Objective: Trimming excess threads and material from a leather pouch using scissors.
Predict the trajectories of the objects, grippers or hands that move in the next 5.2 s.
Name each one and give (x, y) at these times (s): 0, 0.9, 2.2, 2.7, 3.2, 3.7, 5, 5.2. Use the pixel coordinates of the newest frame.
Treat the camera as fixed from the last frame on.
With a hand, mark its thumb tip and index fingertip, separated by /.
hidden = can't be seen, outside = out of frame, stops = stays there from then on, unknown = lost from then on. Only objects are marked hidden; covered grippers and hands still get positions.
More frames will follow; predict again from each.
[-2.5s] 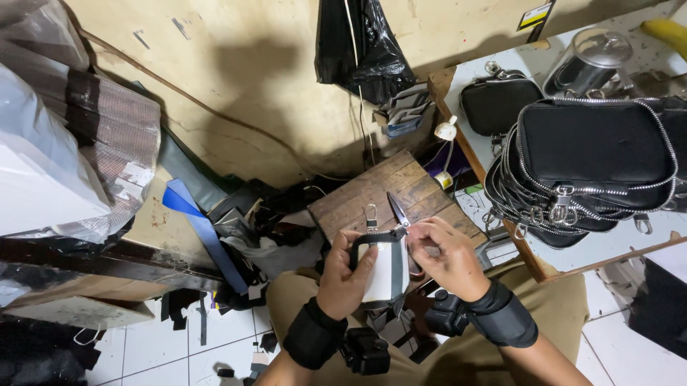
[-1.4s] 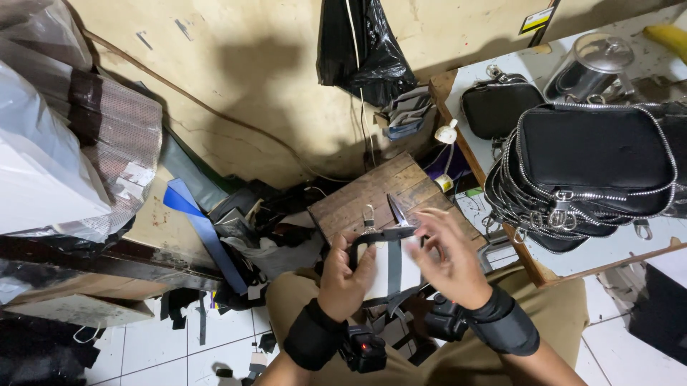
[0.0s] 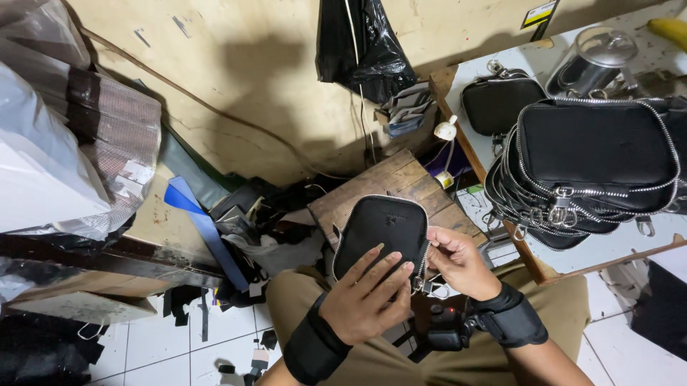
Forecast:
black leather pouch panel with white backing: (382, 242) (387, 261) (387, 236) (380, 239) (379, 244) (377, 243) (401, 244) (393, 252)
left hand: (413, 289)/(404, 291) (369, 246)/(359, 239) (406, 263)/(402, 249) (405, 254)/(411, 245) (395, 250)/(398, 252) (404, 252)/(404, 248) (401, 274)/(398, 236) (380, 246)/(383, 232)
right hand: (423, 249)/(413, 250) (426, 250)/(411, 248) (423, 250)/(422, 248) (416, 258)/(410, 248) (416, 262)/(412, 247) (417, 258)/(411, 242) (414, 251)/(407, 235) (423, 241)/(419, 227)

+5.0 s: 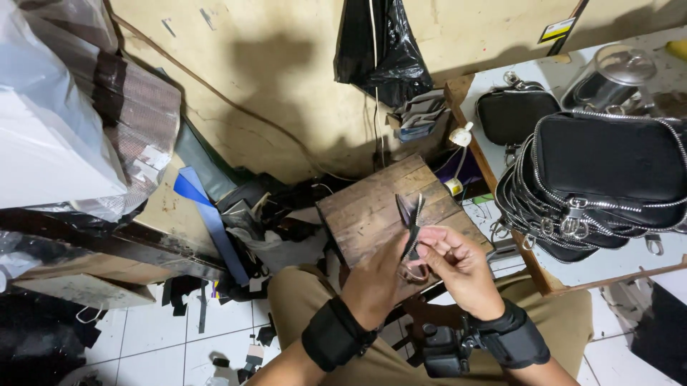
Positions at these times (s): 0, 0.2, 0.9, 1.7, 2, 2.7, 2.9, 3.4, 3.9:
black leather pouch panel with white backing: (408, 244) (399, 252) (407, 262) (411, 251) (410, 247) (406, 242) stops
left hand: (405, 274)/(405, 236) (387, 245)/(390, 232) (396, 242)/(397, 251) (391, 262)/(405, 246) (386, 267)/(401, 247) (400, 273)/(411, 251) (396, 271)/(407, 247) (400, 275)/(409, 251) (394, 267)/(400, 247)
right hand: (420, 252)/(415, 235) (430, 242)/(427, 228) (423, 238)/(413, 237) (438, 238)/(432, 238) (420, 248)/(423, 256) (424, 249)/(424, 264) (426, 251)/(425, 264) (423, 250)/(425, 263) (421, 252)/(418, 266)

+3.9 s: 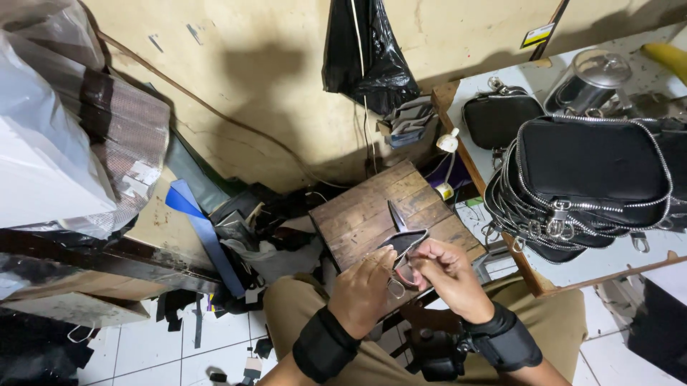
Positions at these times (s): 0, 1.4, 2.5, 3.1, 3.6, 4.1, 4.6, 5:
left hand: (391, 274)/(395, 254) (385, 243)/(385, 254) (388, 248)/(390, 260) (395, 255)/(397, 258) (396, 248)/(395, 257) (395, 249)/(395, 258) (392, 247)/(392, 257) (390, 245)/(390, 258)
right hand: (417, 259)/(414, 273) (390, 264)/(399, 253) (404, 259)/(406, 263) (402, 260)/(406, 267) (413, 269)/(406, 273) (406, 265)/(403, 261) (410, 262)/(404, 260) (405, 261)/(402, 261)

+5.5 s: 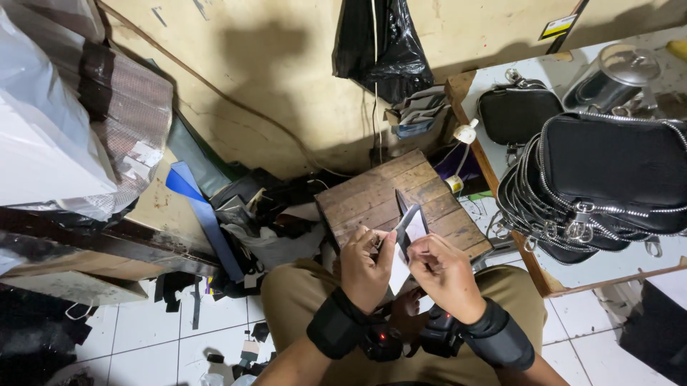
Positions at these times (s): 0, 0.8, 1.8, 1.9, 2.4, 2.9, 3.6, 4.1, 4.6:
black leather pouch panel with white backing: (404, 249) (395, 238) (352, 210) (353, 211) (354, 205) stops
black leather pouch panel with white backing: (616, 162) (616, 162) (616, 162) (616, 162) (616, 162) (616, 162) (616, 162) (596, 163) (506, 182)
left hand: (393, 233)/(390, 247) (376, 221)/(375, 233) (330, 220)/(330, 231) (328, 221)/(330, 227) (343, 208)/(329, 203) (537, 195)/(560, 156) (558, 190)/(555, 159) (553, 153)/(546, 111) (459, 162)/(464, 151)
right hand: (417, 257)/(410, 259) (400, 269)/(390, 262) (421, 262)/(406, 254) (420, 261)/(408, 254) (437, 255)/(422, 242) (466, 243)/(462, 246) (464, 239)/(460, 239) (466, 240)/(460, 239) (476, 240)/(487, 226)

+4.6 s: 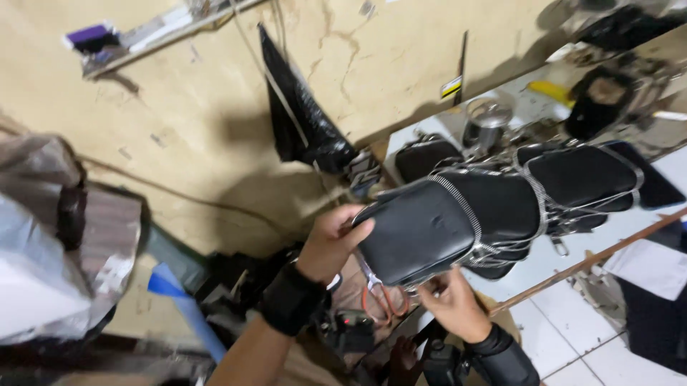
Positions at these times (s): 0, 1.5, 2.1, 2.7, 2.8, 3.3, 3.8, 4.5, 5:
black leather pouch panel with white backing: (414, 232) (360, 306) (367, 300) (364, 299) (363, 299) (361, 303) (362, 306) (367, 301) (367, 297)
left hand: (372, 223)/(376, 212) (355, 273)/(356, 279) (356, 272)/(356, 276) (358, 273)/(358, 276) (356, 272)/(355, 275) (357, 272)/(357, 276) (354, 272)/(355, 277) (356, 266)/(354, 272) (349, 263)/(348, 270)
right hand: (418, 285)/(424, 270) (358, 274)/(353, 276) (378, 265)/(376, 275) (373, 276)/(368, 274) (375, 277)/(372, 275) (371, 280)/(366, 276) (376, 281)/(371, 277) (377, 274)/(375, 272) (381, 270)/(379, 264)

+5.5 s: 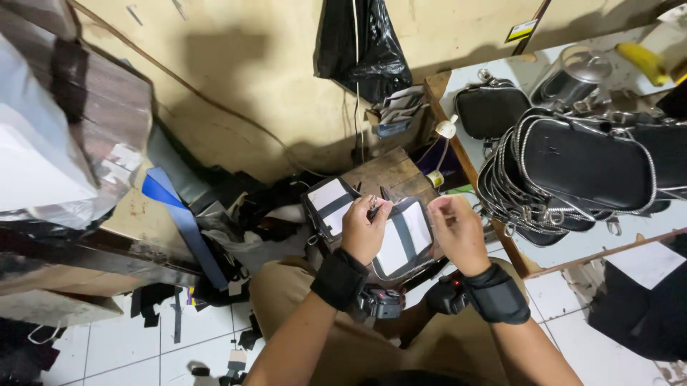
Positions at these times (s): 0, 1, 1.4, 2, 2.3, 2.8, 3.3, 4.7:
left hand: (390, 202)/(384, 206) (390, 217)/(386, 227) (399, 221)/(395, 229) (397, 224)/(387, 233) (396, 224)/(387, 232) (396, 225)/(387, 234) (400, 231)/(393, 236) (394, 229)/(387, 238)
right hand: (434, 208)/(434, 209) (412, 239)/(413, 237) (411, 241)/(410, 241) (407, 255)/(401, 254) (413, 247)/(406, 245) (406, 244)/(404, 241) (400, 245)/(399, 244) (411, 246)/(403, 245)

